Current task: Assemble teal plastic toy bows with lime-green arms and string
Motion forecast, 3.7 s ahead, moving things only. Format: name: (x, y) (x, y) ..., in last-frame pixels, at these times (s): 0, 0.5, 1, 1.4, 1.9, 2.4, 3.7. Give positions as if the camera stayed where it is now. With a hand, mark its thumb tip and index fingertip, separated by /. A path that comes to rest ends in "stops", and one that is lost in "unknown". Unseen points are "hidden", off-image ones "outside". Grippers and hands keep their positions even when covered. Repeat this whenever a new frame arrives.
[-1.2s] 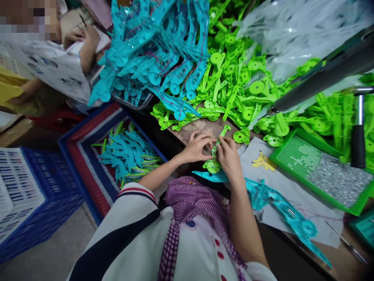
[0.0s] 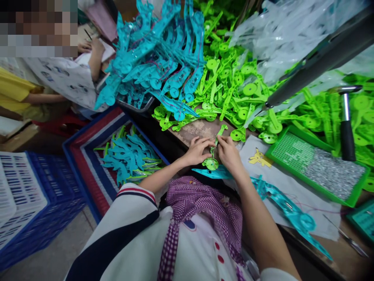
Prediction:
left hand: (211, 156)/(216, 148) (211, 155)/(217, 142) (210, 153)/(215, 138) (214, 151)/(217, 137) (210, 144)/(214, 141) (213, 147)/(219, 140) (214, 143)/(216, 144)

